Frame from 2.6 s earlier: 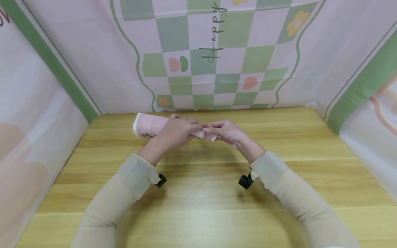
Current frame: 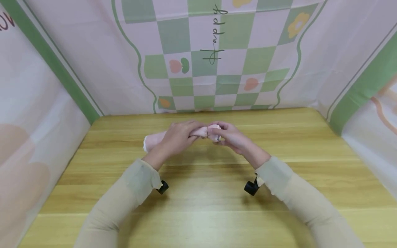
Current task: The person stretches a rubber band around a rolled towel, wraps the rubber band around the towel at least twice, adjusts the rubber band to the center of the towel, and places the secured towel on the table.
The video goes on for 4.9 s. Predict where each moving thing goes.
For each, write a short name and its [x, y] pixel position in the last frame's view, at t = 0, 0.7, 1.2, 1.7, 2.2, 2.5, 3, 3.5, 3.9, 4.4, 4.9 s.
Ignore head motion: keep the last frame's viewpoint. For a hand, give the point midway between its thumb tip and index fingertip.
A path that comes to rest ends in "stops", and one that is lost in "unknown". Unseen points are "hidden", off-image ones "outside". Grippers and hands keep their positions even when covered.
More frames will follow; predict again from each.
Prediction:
rolled pink towel: [195, 132] [194, 134] [194, 135] [194, 142] [196, 145] [196, 145] [196, 146] stops
left hand: [213, 130] [212, 133] [212, 132] [215, 127] [218, 134] [219, 135] [219, 135] [220, 136] [218, 136] [220, 134] [224, 135]
right hand: [217, 129] [218, 130] [222, 129] [223, 127] [224, 128] [225, 128] [225, 129] [225, 130] [225, 129] stops

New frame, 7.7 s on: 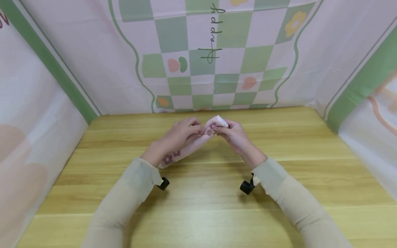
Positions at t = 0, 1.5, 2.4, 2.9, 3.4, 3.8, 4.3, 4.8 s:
rolled pink towel: [195, 145] [194, 148] [201, 147] [203, 147] [200, 149] [199, 150] [205, 141] [198, 129]
thin brown rubber band: [205, 132] hidden hidden hidden [207, 140] [208, 140] [207, 135] [206, 122]
left hand: [211, 134] [216, 135] [220, 134] [212, 138] [211, 143] [214, 140] [213, 142] [206, 129]

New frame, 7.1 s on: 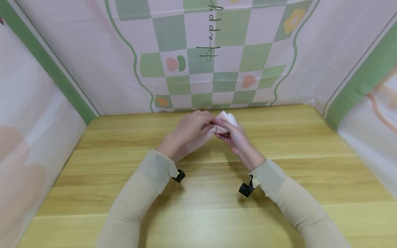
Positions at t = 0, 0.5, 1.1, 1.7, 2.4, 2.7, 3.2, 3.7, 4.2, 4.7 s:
rolled pink towel: [202, 140] [200, 141] [201, 143] [205, 145] [206, 143] [204, 143] [208, 138] [208, 134] stops
left hand: [223, 124] [222, 127] [217, 133] [216, 137] [214, 140] [214, 136] [210, 140] [207, 129] [207, 129] [214, 126]
right hand: [226, 121] [225, 122] [223, 122] [229, 120] [230, 117] [228, 117] [236, 114] [234, 114] [227, 125] [225, 124]

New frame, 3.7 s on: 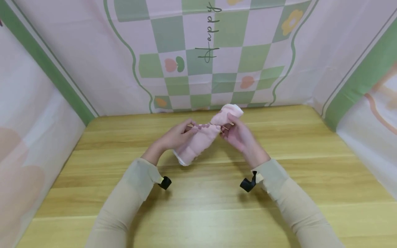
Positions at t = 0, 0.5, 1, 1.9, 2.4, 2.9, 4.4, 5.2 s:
thin brown rubber band: [215, 125] [213, 130] [211, 129] [210, 131] [209, 133] [208, 133] [207, 129] [208, 129]
left hand: [206, 130] [206, 129] [213, 126] [214, 129] [214, 132] [210, 136] [209, 133] [206, 136]
right hand: [232, 115] [226, 126] [224, 125] [221, 125] [220, 125] [221, 122] [227, 118] [222, 123]

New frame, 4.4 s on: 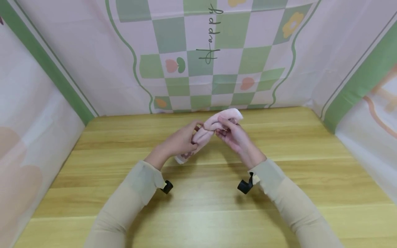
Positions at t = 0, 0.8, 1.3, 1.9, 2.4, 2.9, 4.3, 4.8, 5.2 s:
rolled pink towel: [205, 133] [204, 135] [201, 139] [202, 140] stops
thin brown rubber band: [208, 130] [208, 130] [207, 133] [209, 134] [207, 137] [208, 134] [208, 136] [207, 139] [207, 140]
right hand: [227, 119] [222, 125] [218, 127] [220, 126] [219, 126] [221, 123] [221, 126] stops

